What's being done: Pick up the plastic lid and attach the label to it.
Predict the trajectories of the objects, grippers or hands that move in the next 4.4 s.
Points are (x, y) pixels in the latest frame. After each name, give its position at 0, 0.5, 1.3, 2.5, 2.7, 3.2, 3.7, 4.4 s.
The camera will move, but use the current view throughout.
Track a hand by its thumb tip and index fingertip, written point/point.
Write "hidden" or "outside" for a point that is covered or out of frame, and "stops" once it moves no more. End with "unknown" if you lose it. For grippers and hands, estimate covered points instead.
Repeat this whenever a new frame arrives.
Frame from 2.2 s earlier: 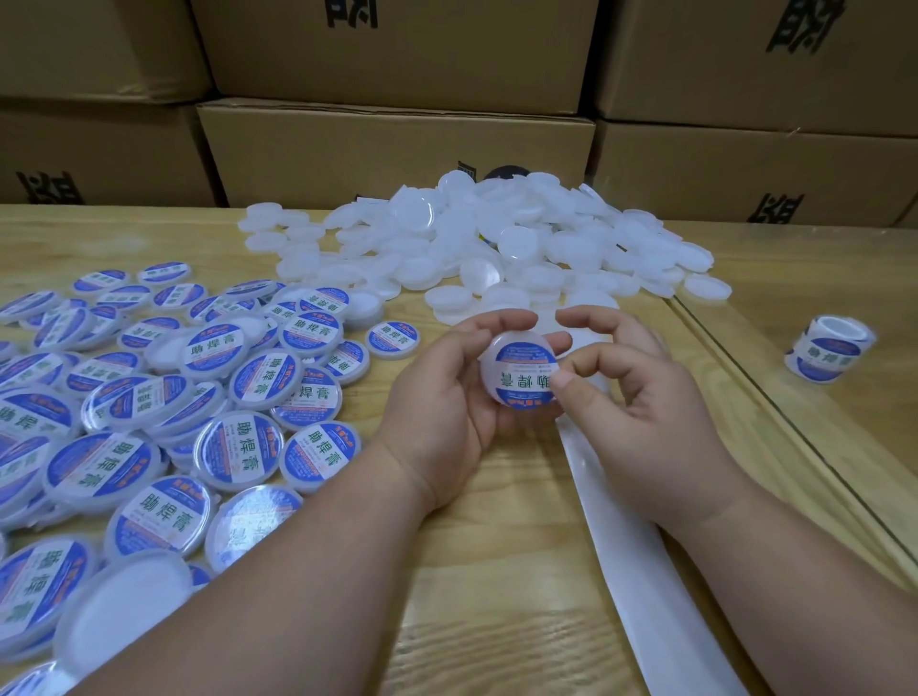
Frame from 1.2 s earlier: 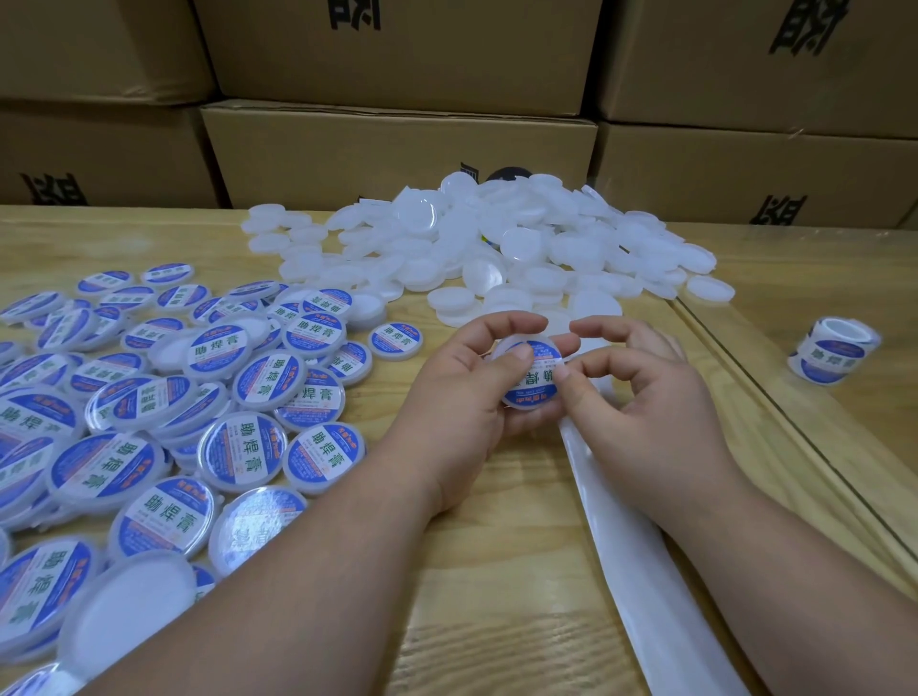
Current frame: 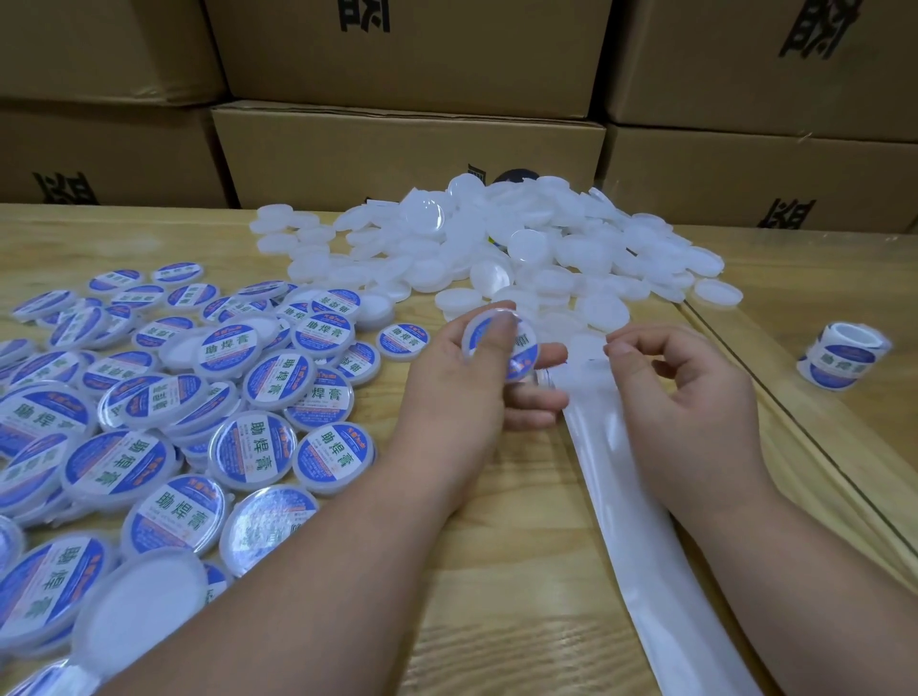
round translucent plastic lid: (499, 346) (373, 319) (390, 387) stops
round translucent plastic lid: hidden (496, 381) hidden hidden (518, 358) (528, 370) (530, 375) (482, 348)
label roll with white backing strip: (582, 385) (582, 385) (582, 385) (567, 382) (574, 382) (567, 376) (573, 378) (558, 367)
round blue and white label: hidden hidden hidden hidden hidden (573, 365) (553, 356) (523, 341)
left hand: (511, 313)/(516, 309) (403, 335)/(334, 288) (512, 374)/(540, 342) (518, 382)/(512, 387) (541, 353)/(530, 314) (564, 379)/(558, 355) (559, 373)/(564, 354) (501, 341)/(522, 308)
right hand: (624, 347)/(608, 353) (625, 350)/(612, 356) (624, 352)/(608, 346) (584, 365)/(623, 359) (592, 361)/(624, 340) (573, 382)/(588, 352) (568, 377)/(588, 357) (606, 381)/(599, 351)

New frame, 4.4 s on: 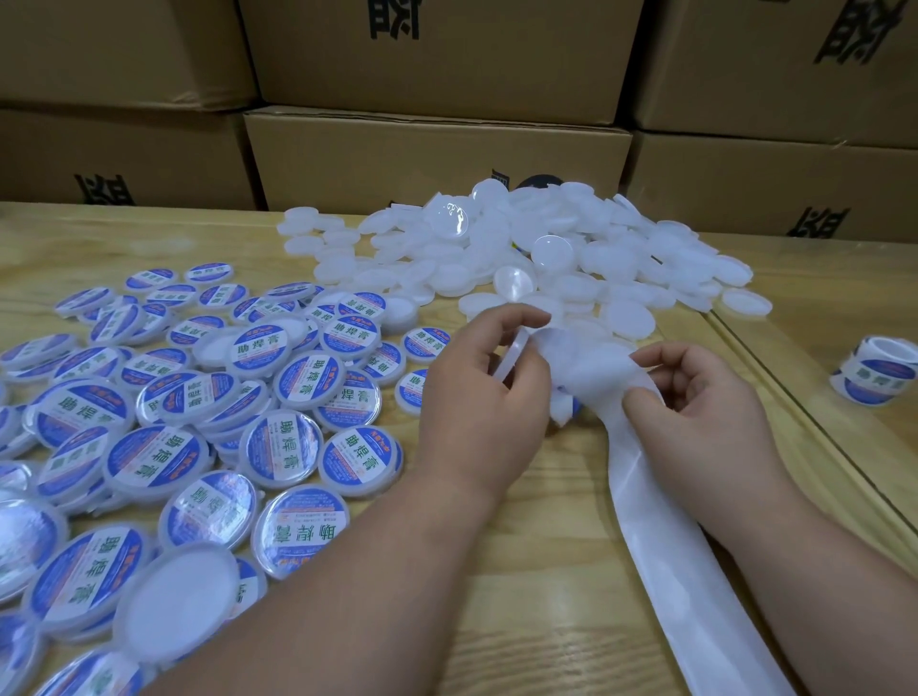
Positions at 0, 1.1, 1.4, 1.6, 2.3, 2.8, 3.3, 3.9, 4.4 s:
round translucent plastic lid: (512, 354) (530, 360) (552, 365) (556, 368) (565, 373) (558, 371) (527, 354) (351, 333) hidden
label roll with white backing strip: (591, 376) (597, 414) stops
round blue and white label: (552, 349) (621, 345) (582, 370) (570, 372) (570, 375) (559, 371) (527, 354) (351, 331) hidden
left hand: (529, 348)/(552, 315) (508, 332)/(542, 306) (523, 322)/(576, 322) (534, 339)/(579, 329) (573, 347)/(602, 339) (575, 353)/(584, 330) (551, 323)/(542, 314) (370, 322)/(303, 306) (413, 315)/(381, 268)
right hand: (633, 390)/(627, 360) (633, 363)/(638, 372) (612, 380)/(594, 397) (592, 378)/(586, 396) (604, 382)/(588, 396) (603, 377)/(583, 394) (658, 362)/(634, 363) (656, 364)/(633, 366) (649, 383)/(624, 361)

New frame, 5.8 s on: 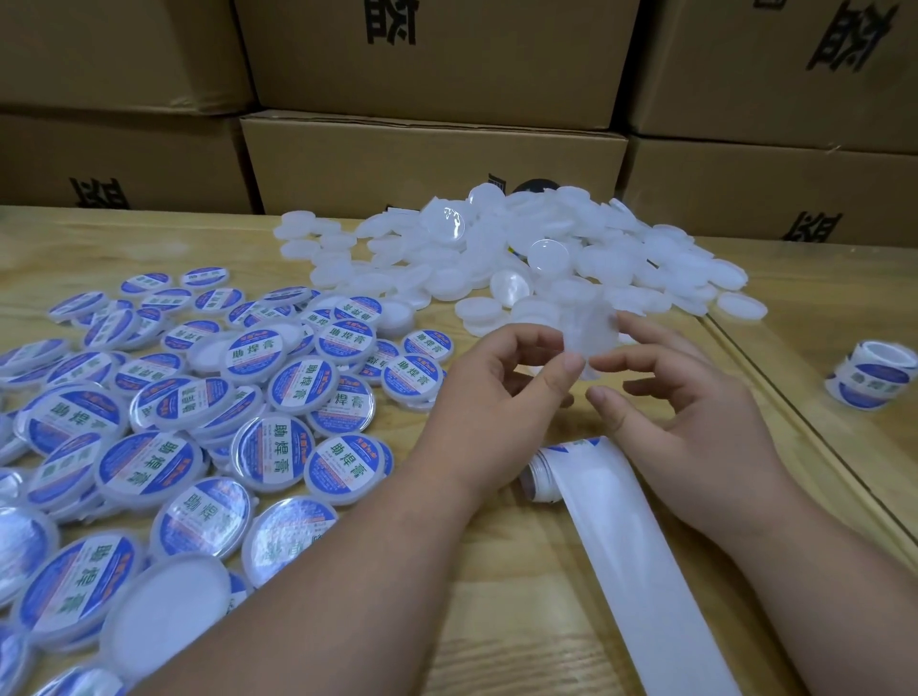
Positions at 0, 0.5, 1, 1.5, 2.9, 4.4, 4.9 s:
round translucent plastic lid: (590, 330) (575, 358) (529, 358) (492, 351) (552, 394) (513, 360) (474, 356)
label roll with white backing strip: (571, 468) (571, 468) (571, 470) (574, 455) (599, 401) (569, 397) (569, 397)
round blue and white label: hidden hidden hidden hidden (593, 383) (569, 364) (602, 285)
left hand: (581, 357)/(575, 344) (594, 383)/(557, 311) (525, 361)/(520, 333) (509, 346)/(531, 353) (605, 385)/(601, 379) (536, 369)/(564, 359) (455, 315)/(486, 305)
right hand: (591, 395)/(589, 372) (598, 394)/(592, 397) (554, 491)/(556, 449) (563, 446)/(647, 473) (599, 397)/(593, 394) (601, 384)/(603, 345) (612, 299)/(604, 314)

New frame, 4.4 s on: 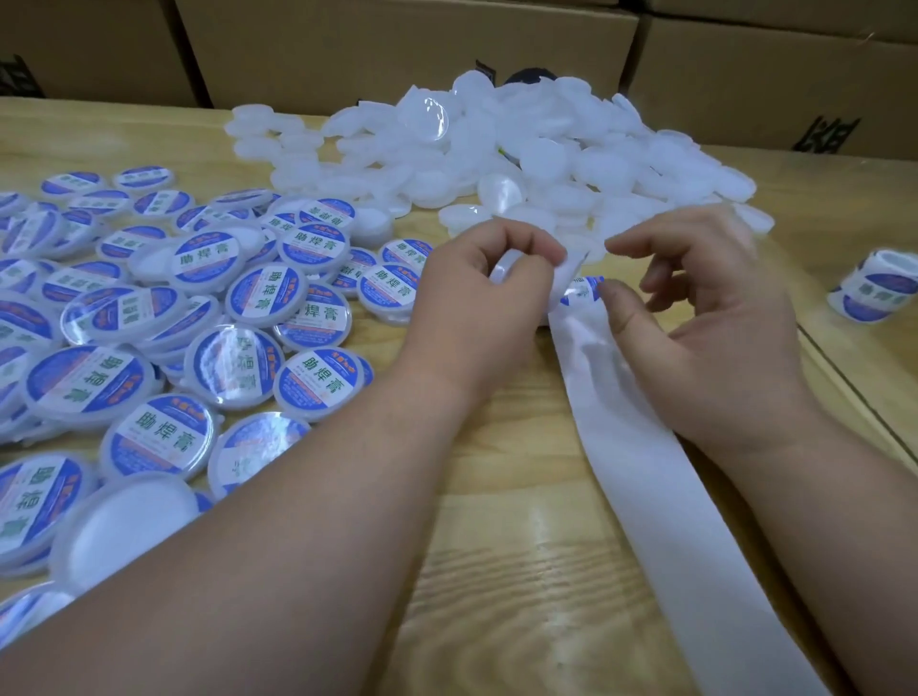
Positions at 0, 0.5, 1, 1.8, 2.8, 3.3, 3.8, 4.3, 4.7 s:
round translucent plastic lid: (506, 267) (466, 251) (499, 236) (513, 256) (506, 240) (472, 215) (424, 260) (377, 304) (377, 304)
round translucent plastic lid: (511, 321) (511, 321) (511, 321) (511, 321) (511, 321) (511, 321) (511, 321) (538, 319) (506, 270)
round blue and white label: (568, 271) (634, 142) (558, 236) (516, 253) (507, 239) (473, 210) (423, 254) (373, 297) (373, 297)
round blue and white label: hidden hidden hidden hidden hidden (569, 301) (569, 301) (611, 297) (593, 299)
left hand: (534, 271)/(567, 259) (442, 204)/(477, 197) (471, 196)/(519, 195) (498, 251)/(539, 227) (507, 281)/(532, 211) (429, 186)/(469, 175) (437, 204)/(431, 148) (559, 321)/(523, 261) (534, 289)/(512, 250)
right hand: (606, 288)/(614, 239) (629, 183)/(621, 198) (590, 254)/(561, 277) (547, 263)/(531, 274) (546, 261)/(539, 257) (593, 253)/(594, 228) (598, 259)/(591, 239) (589, 284)/(596, 271) (561, 287)/(593, 269)

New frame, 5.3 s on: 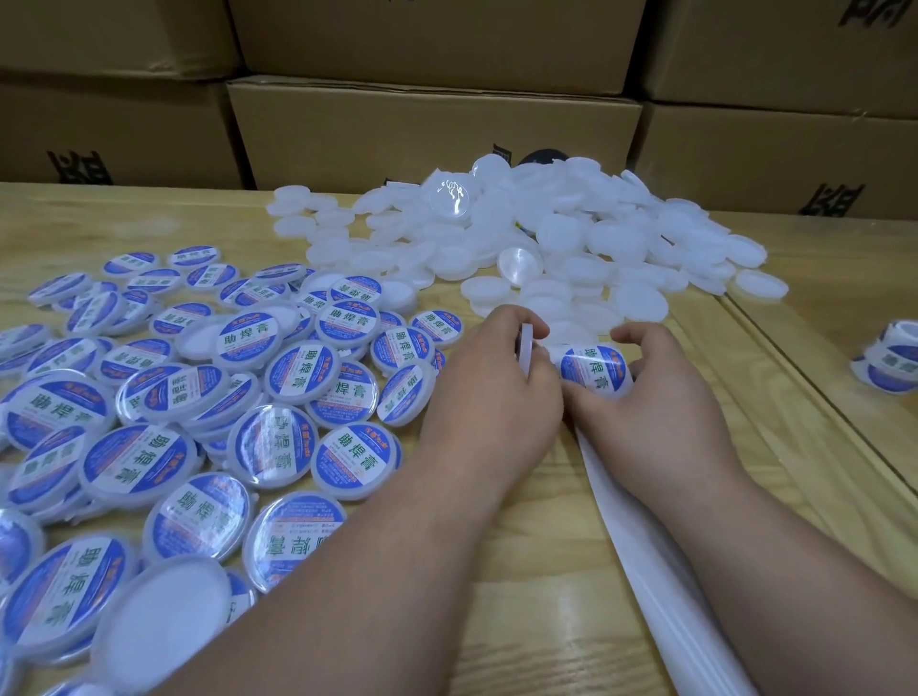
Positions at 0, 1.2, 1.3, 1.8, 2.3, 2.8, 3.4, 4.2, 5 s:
round translucent plastic lid: (525, 350) (565, 377) (562, 376) (546, 360) (544, 358) (541, 354) (539, 350) (494, 328) (497, 330)
label roll with white backing strip: (592, 372) (602, 350) (602, 350) (592, 352) (589, 355) (595, 346) (585, 355) (559, 341) (559, 341)
round blue and white label: (592, 369) (602, 339) (602, 338) (596, 336) hidden hidden (569, 328) (546, 323) (550, 335)
left hand: (540, 350)/(549, 334) (599, 376)/(597, 366) (595, 372)/(595, 362) (576, 348)/(578, 344) (583, 347)/(580, 343) (573, 345)/(576, 340) (566, 337)/(577, 318) (520, 315)/(534, 306) (519, 325)/(540, 309)
right hand: (551, 377)/(608, 330) (620, 373)/(607, 321) (613, 374)/(602, 320) (581, 348)/(603, 340) (584, 360)/(568, 354) (605, 368)/(571, 365) (576, 357)/(564, 349) (604, 352)/(575, 327) (585, 349)/(581, 326)

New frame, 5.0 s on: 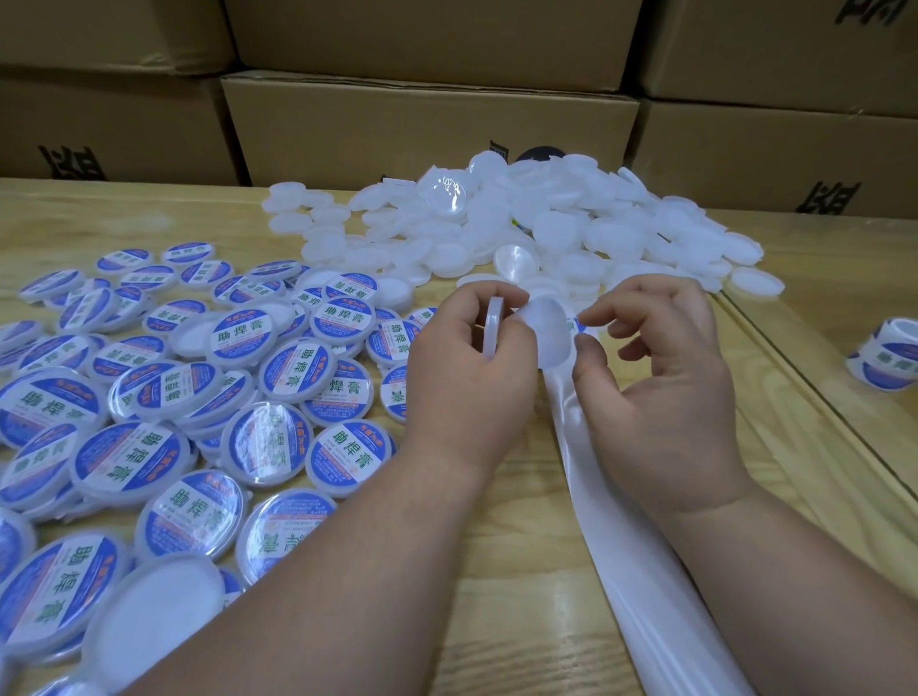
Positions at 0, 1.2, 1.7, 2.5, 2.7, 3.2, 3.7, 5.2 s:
round translucent plastic lid: (492, 327) (538, 328) (545, 330) (516, 317) (492, 314) (413, 297) (381, 346) (381, 346)
round translucent plastic lid: hidden hidden hidden hidden hidden (545, 309) (545, 309) (556, 291)
label roll with white backing strip: (571, 352) (571, 352) (571, 352) (571, 352) (571, 352) (571, 352) (571, 352) (639, 349)
round blue and white label: (545, 332) (553, 327) (551, 331) (518, 317) (492, 314) (412, 297) hidden hidden
left hand: (515, 322)/(536, 306) (521, 308)/(565, 289) (544, 315)/(582, 286) (532, 342)/(530, 274) (543, 303)/(502, 270) (405, 292)/(392, 256) (533, 347)/(517, 260) (562, 303)/(554, 244)
right hand: (581, 346)/(576, 323) (586, 333)/(575, 346) (581, 337)/(566, 349) (571, 348)/(568, 297) (635, 315)/(658, 262) (607, 368)/(575, 314) (628, 342)/(593, 317) (592, 353)/(588, 328)

